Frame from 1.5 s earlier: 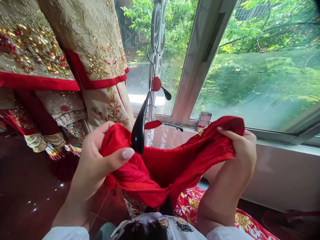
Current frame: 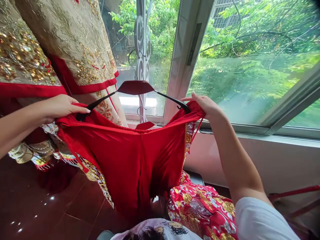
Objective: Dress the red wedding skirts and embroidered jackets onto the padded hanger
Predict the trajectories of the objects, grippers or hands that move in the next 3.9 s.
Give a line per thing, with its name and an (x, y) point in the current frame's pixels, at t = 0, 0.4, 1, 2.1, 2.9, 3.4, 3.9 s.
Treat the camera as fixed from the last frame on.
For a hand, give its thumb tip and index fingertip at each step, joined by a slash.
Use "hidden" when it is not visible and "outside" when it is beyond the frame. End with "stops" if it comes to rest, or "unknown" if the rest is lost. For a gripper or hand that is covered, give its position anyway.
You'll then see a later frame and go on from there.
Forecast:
red embroidered pleated skirt: (138, 160) (134, 158) (138, 164) (143, 151) (142, 146) (137, 151) (139, 144)
left hand: (96, 110)/(89, 112) (89, 110)/(88, 110) unknown
right hand: (186, 97)/(183, 103) (175, 112)/(181, 113) (178, 111)/(183, 115) (177, 109)/(181, 111) (173, 135)/(173, 138) (171, 104)/(172, 104) (166, 101)/(164, 101)

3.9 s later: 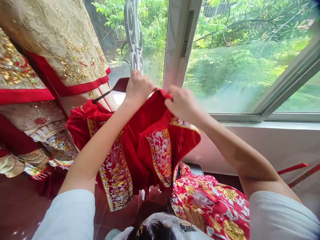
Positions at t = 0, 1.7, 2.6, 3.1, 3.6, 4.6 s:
red embroidered pleated skirt: (139, 143) (125, 144) (130, 149) (123, 149) (129, 145) (128, 148)
left hand: (155, 87)/(151, 88) (93, 121)/(87, 138) (73, 144)/(77, 148) (14, 164)/(25, 145) (76, 158)/(72, 167) unknown
right hand: (165, 97)/(162, 98) (127, 91)/(141, 95) (132, 92)/(143, 93) (130, 92)/(141, 94) (151, 81)/(155, 83) (177, 110)/(175, 112)

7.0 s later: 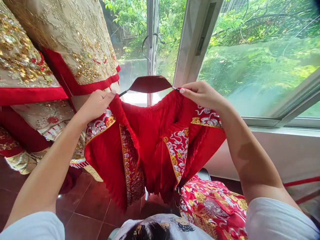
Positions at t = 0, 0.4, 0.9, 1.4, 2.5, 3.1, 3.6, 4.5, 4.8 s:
red embroidered pleated skirt: (149, 145) (147, 143) (145, 140) (147, 133) (149, 126) (149, 127) (150, 127) (149, 129) (150, 130)
right hand: (176, 90)/(194, 96) (185, 86)/(185, 98) (163, 151)/(165, 152) (156, 151)/(159, 153) (155, 186)/(156, 190) (155, 187)/(156, 191) (156, 186)/(156, 190) (152, 180)/(152, 187) (150, 174)/(150, 181)

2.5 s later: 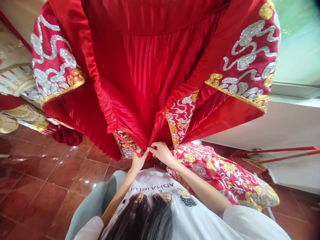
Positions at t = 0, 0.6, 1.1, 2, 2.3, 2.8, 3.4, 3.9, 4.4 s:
red embroidered pleated skirt: (147, 87) (148, 89) (149, 88) (147, 90) (149, 91) (150, 93) (149, 100) (151, 96) (151, 98)
left hand: (150, 150)/(148, 151) (150, 148)/(148, 150) (150, 148)/(150, 150) (148, 147)/(146, 150) (145, 143)/(145, 149) (144, 132)/(144, 138) (144, 126)/(145, 132) (145, 111)/(144, 112) (149, 113)/(149, 119)
right hand: (149, 148)/(150, 152) (149, 149)/(150, 152) (150, 149)/(149, 152) (146, 145)/(145, 151) (145, 140)/(144, 145) (143, 129)/(140, 135) (146, 112)/(142, 121) (152, 105)/(153, 113) (155, 110)/(156, 114)

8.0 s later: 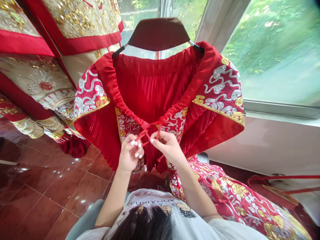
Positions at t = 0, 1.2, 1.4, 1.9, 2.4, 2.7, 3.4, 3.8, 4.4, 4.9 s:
red embroidered pleated skirt: (153, 115) (154, 114) (153, 115) (154, 115) (153, 116) (153, 118) (153, 120) (153, 120) (154, 124) (153, 123)
left hand: (139, 140)/(137, 145) (143, 148)/(146, 146) (138, 145)/(145, 142) (138, 142)/(137, 132) (156, 136)/(158, 137) (147, 129)/(150, 134) (150, 126)/(150, 122) (155, 122)/(154, 123) (148, 116)/(146, 123) (137, 114)/(140, 114)
right hand: (149, 140)/(150, 143) (151, 139)/(152, 141) (152, 139)/(152, 141) (152, 138)/(153, 141) (152, 137)/(151, 139) (158, 134)/(159, 129) (160, 125)/(160, 128) (154, 122)/(153, 124) (159, 118)/(160, 122) (166, 114)/(164, 116)

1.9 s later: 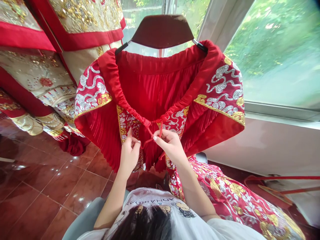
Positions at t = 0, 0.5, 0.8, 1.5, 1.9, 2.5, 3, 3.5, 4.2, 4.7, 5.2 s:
red embroidered pleated skirt: (155, 113) (153, 114) (154, 116) (154, 118) (154, 118) (155, 122) (154, 122) (154, 123) (154, 123) (152, 123) (153, 126)
left hand: (138, 141)/(137, 131) (157, 134)/(158, 136) (148, 128)/(150, 132) (151, 124)/(151, 120) (156, 121)/(155, 121) (149, 115)/(147, 122) (138, 112)/(140, 113) (147, 110)/(144, 118) (127, 81)/(125, 87) (139, 99)/(140, 103) (146, 87)/(130, 91)
right hand: (153, 136)/(154, 140) (153, 135)/(152, 137) (159, 132)/(159, 128) (161, 124)/(161, 127) (155, 120)/(153, 122) (161, 117)/(161, 120) (167, 112)/(165, 115) (159, 110)/(161, 114) (188, 86)/(191, 95) (172, 95)/(170, 98) (167, 80)/(179, 91)

